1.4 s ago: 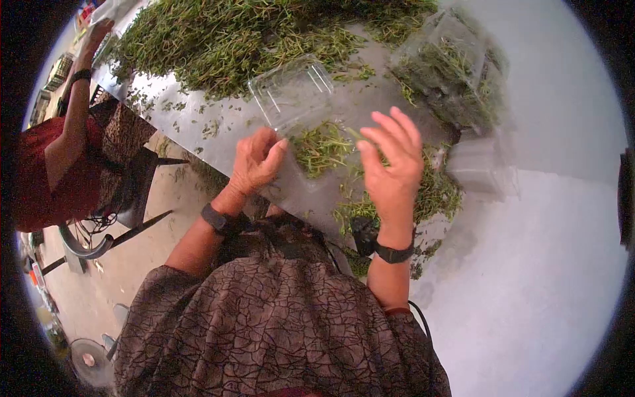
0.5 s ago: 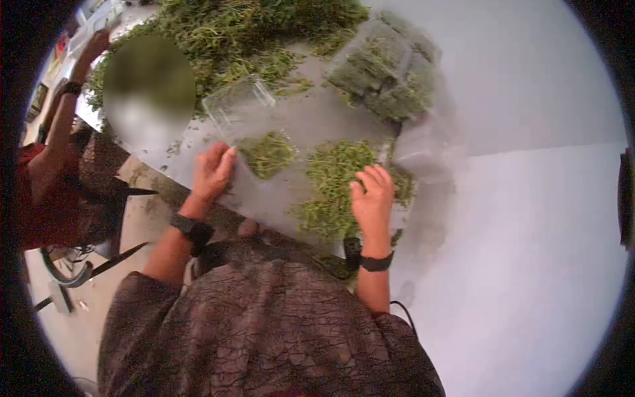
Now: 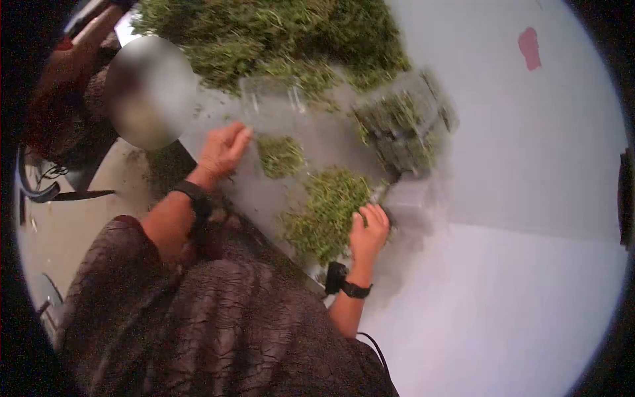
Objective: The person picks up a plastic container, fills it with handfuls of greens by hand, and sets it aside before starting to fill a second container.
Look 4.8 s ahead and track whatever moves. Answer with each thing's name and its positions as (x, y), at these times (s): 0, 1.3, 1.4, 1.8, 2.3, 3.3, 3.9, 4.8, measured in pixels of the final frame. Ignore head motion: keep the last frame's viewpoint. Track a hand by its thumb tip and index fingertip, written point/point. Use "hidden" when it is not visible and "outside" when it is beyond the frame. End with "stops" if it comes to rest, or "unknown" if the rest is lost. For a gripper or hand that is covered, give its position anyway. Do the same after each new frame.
right hand: (353, 216)/(359, 210) (364, 186)/(366, 181) (362, 184)/(364, 178) (356, 179)/(357, 177) (353, 184)/(355, 179) (321, 178)/(325, 165) (322, 186)/(321, 183) (348, 185)/(347, 183)

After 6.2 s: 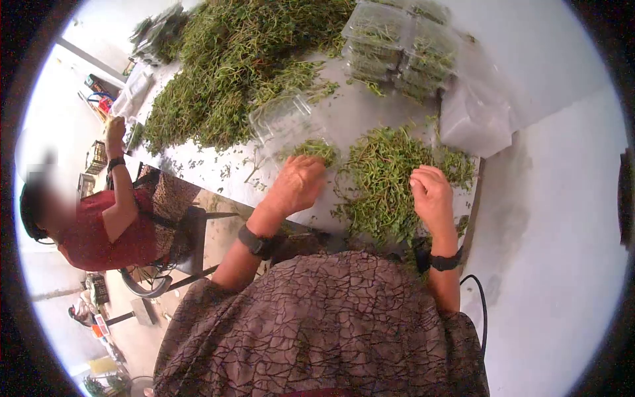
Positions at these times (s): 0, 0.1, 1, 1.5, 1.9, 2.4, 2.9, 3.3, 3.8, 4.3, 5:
open clear plastic clamshell container: (295, 138) (300, 139) (307, 138) (305, 140) (305, 139) (307, 141) (305, 142) (306, 141) (303, 141) (301, 148) (306, 147)
left hand: (322, 186)/(325, 168) (319, 185)/(328, 166) (310, 192)/(312, 173) (325, 194)/(329, 168) (325, 185)/(318, 159) (311, 188)/(308, 165) (333, 189)/(331, 169) (317, 191)/(316, 171) (304, 195)/(301, 178) (291, 203)/(291, 188) (293, 198)/(294, 181)
right hand: (414, 181)/(414, 177) (415, 182)/(415, 178) (430, 192)/(429, 187) (431, 194)/(431, 190) (436, 195)/(435, 190) (436, 198)/(436, 193) (436, 197)/(435, 193) (436, 196)/(435, 192) (438, 186)/(436, 180) (313, 199)/(307, 188) (336, 191)/(332, 177)

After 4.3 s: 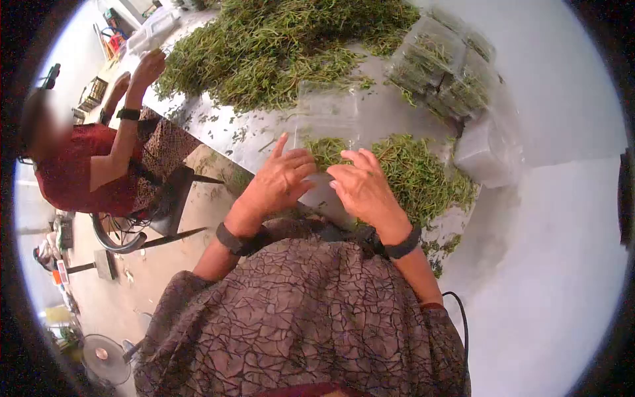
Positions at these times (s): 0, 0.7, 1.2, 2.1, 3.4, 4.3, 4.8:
left hand: (309, 184)/(314, 169) (312, 179)/(317, 162) (305, 170)/(308, 158) (287, 144)/(290, 129) (290, 149)/(294, 134) stops
right hand: (335, 185)/(332, 173) (359, 182)/(359, 169) (376, 211)/(371, 204) (367, 142)/(367, 131) (362, 131)/(362, 123) (390, 147)/(384, 142) (397, 142)/(394, 138)

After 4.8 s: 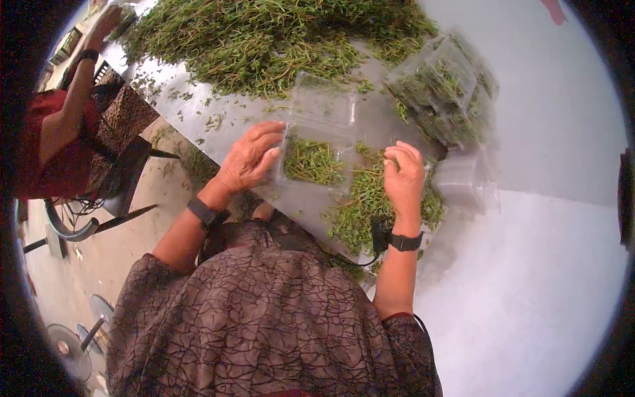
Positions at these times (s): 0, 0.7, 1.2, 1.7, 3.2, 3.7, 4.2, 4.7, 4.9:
right hand: (388, 161)/(387, 157) (376, 171)/(375, 160) (380, 170)/(377, 165) (352, 174)/(350, 168) (332, 170)/(330, 165) (359, 163)/(360, 158) (327, 144)/(328, 143) (321, 142)/(324, 146) (327, 146)/(330, 147)

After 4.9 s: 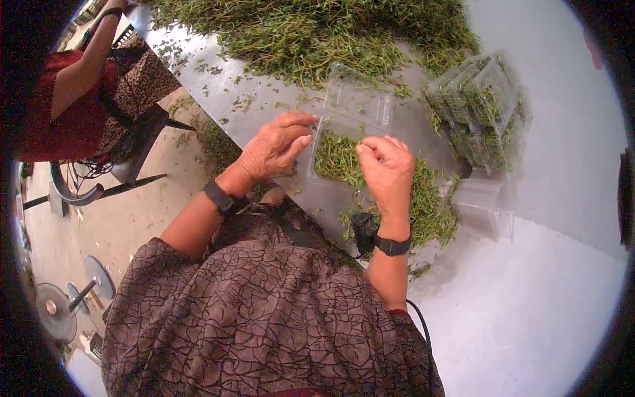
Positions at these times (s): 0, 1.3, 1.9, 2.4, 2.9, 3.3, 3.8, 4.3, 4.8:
left hand: (304, 139)/(310, 133) (298, 137)/(302, 130) (285, 192)/(293, 180) (217, 178)/(219, 170) (334, 195)/(352, 180) (356, 192)/(368, 176) (415, 188)/(410, 184) (401, 177)/(411, 165) (409, 179)/(418, 167)
right hand: (361, 149)/(363, 150) (355, 187)/(355, 179) (353, 183)/(356, 176) (369, 182)/(371, 175) (427, 236)/(429, 230) (422, 250)/(423, 246) (424, 245)/(421, 246) (414, 241)/(410, 243) (413, 239)/(409, 242)

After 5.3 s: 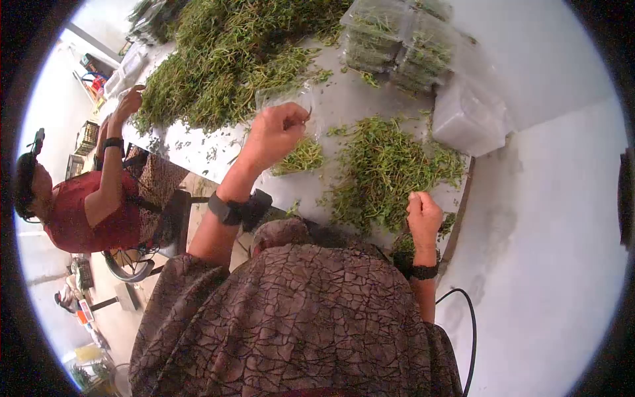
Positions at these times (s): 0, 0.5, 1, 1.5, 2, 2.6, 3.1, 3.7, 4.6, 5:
small green sprig: hidden hidden hidden hidden hidden hidden hidden (409, 116) (369, 117) hidden
left hand: (303, 130)/(306, 120) (288, 148)/(296, 142) (274, 139)/(280, 127) (249, 141)/(253, 138) (250, 144)/(254, 140) (251, 146)/(257, 142) (250, 146)/(256, 144) (251, 147)/(256, 144) (258, 149)/(260, 146) (256, 145)/(259, 144)
right hand: (411, 195)/(412, 197) (411, 195)/(412, 197) (429, 192)/(430, 190) (426, 162)/(432, 166) (421, 145)/(423, 146) (384, 126)/(395, 126) (394, 134)/(397, 135) (409, 117)/(412, 114) (370, 119)/(377, 115) (381, 134)/(385, 135)

